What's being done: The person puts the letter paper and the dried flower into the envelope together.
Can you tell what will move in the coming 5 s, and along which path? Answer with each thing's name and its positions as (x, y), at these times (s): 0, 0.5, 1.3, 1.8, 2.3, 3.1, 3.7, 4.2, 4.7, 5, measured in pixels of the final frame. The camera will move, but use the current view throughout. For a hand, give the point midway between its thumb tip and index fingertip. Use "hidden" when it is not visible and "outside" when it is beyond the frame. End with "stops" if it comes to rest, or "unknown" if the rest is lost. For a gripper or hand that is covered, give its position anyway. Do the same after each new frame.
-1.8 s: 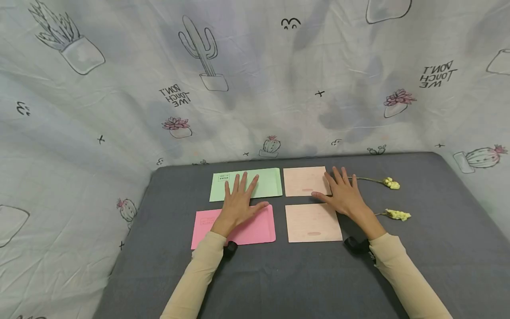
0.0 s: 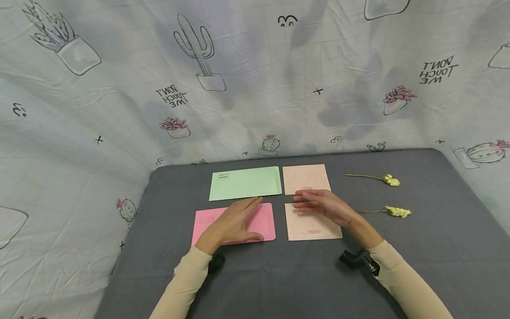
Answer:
right hand: (298, 195) (289, 206) (276, 218) (271, 225) (272, 225) (310, 210) (328, 213) (329, 209) (331, 202) (328, 201)

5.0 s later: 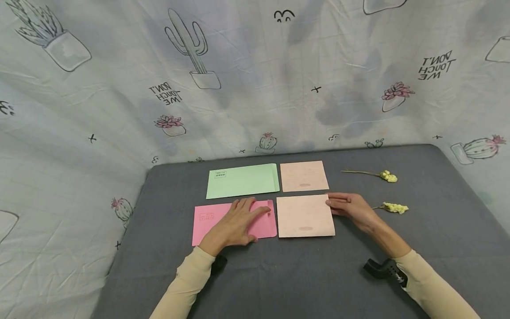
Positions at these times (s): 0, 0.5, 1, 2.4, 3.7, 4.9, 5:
peach letter paper: (304, 216) (296, 217) (293, 218) (288, 215) (287, 217) (282, 217) (281, 217)
right hand: (326, 199) (318, 203) (316, 204) (307, 199) (306, 204) (299, 210) (299, 211)

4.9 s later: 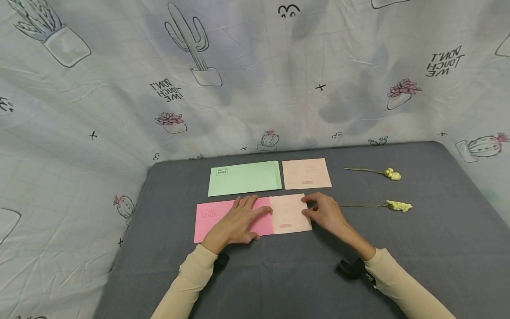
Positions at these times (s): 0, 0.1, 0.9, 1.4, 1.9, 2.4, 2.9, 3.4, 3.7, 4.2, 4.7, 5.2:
peach letter paper: (284, 214) (283, 214) (276, 217) (276, 217) (277, 218) (276, 217) (275, 218) (274, 220) (274, 219) hidden hidden hidden
right hand: (301, 207) (301, 209) (293, 212) (289, 215) (286, 218) (282, 219) (277, 221) (274, 221) (272, 220) (272, 213) (277, 214) (363, 199)

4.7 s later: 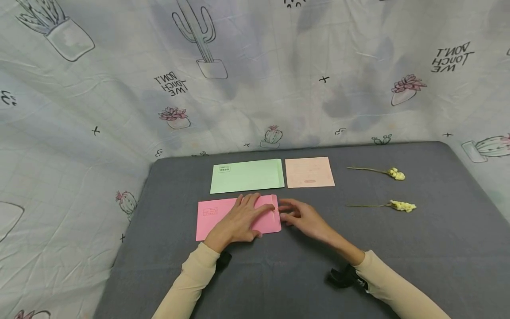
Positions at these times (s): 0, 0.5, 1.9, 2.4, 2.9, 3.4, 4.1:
pink envelope: (238, 217) (238, 218) (235, 198) (235, 206) stops
yellow dried flower: (397, 205) (397, 205) (332, 188) (315, 197) (308, 198) (303, 198) (297, 199)
left hand: (265, 222) (265, 223) (259, 205) (261, 212) stops
right hand: (280, 210) (367, 195) (339, 192) (320, 200) (311, 200) (307, 195) (303, 196)

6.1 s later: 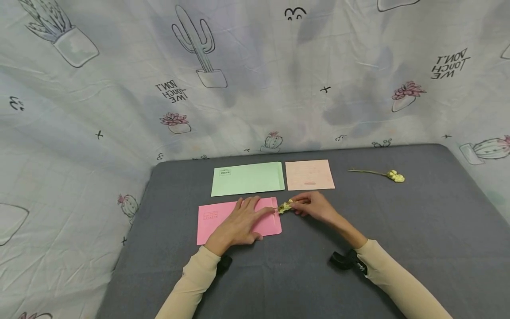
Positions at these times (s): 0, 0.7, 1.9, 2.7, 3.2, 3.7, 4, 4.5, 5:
left hand: (267, 225) (266, 225) (267, 226) (267, 225) (267, 225) (267, 225) (267, 226) (271, 211) (276, 176)
right hand: (289, 204) (283, 207) (278, 210) (278, 205) (273, 208) (274, 206) (279, 204) (286, 177) (278, 171)

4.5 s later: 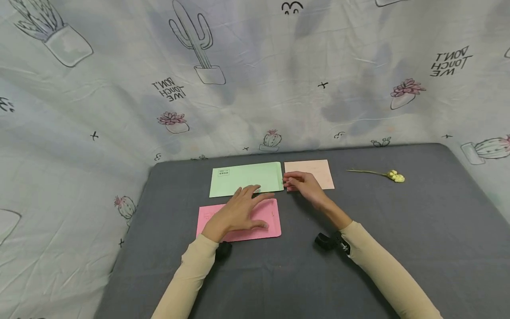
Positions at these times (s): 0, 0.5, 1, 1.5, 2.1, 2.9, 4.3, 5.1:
green envelope: (246, 179) (246, 179) (247, 179) (248, 184) (247, 187) (249, 183) (242, 193) (249, 182)
peach letter paper: (309, 175) (309, 175) (309, 175) (309, 175) (309, 175) (311, 176) (299, 191) (299, 177)
left hand: (269, 212) (274, 176) (275, 179) (275, 184) (274, 189) (277, 183) (271, 197) (277, 187)
right hand: (285, 178) (276, 172) (276, 174) (278, 179) (313, 172) (328, 162) (319, 183) (317, 165)

